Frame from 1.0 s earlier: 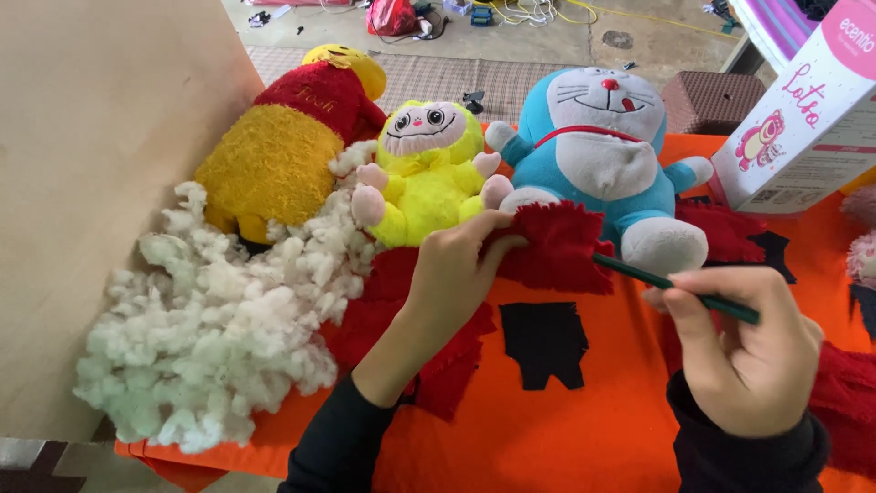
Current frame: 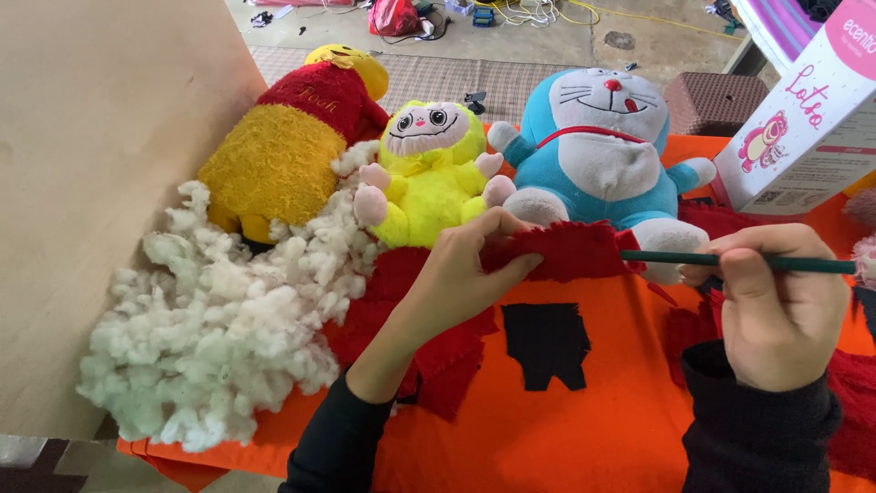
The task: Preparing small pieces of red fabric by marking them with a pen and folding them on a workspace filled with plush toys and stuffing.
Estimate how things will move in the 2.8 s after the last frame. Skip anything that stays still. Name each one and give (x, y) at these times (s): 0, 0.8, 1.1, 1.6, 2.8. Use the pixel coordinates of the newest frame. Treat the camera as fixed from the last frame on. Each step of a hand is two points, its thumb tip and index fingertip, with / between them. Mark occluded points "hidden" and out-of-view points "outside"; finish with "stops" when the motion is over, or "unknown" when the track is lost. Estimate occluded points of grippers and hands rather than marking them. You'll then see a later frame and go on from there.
small red fabric piece: (564, 252) (565, 255) (555, 251) (550, 251) (545, 266)
dark green pen: (739, 262) (720, 265) (679, 270) (680, 272) (702, 269)
right hand: (723, 252)/(723, 249) (695, 264)/(699, 254) (650, 273)/(661, 258) (649, 281)/(658, 262) (691, 267)/(696, 261)

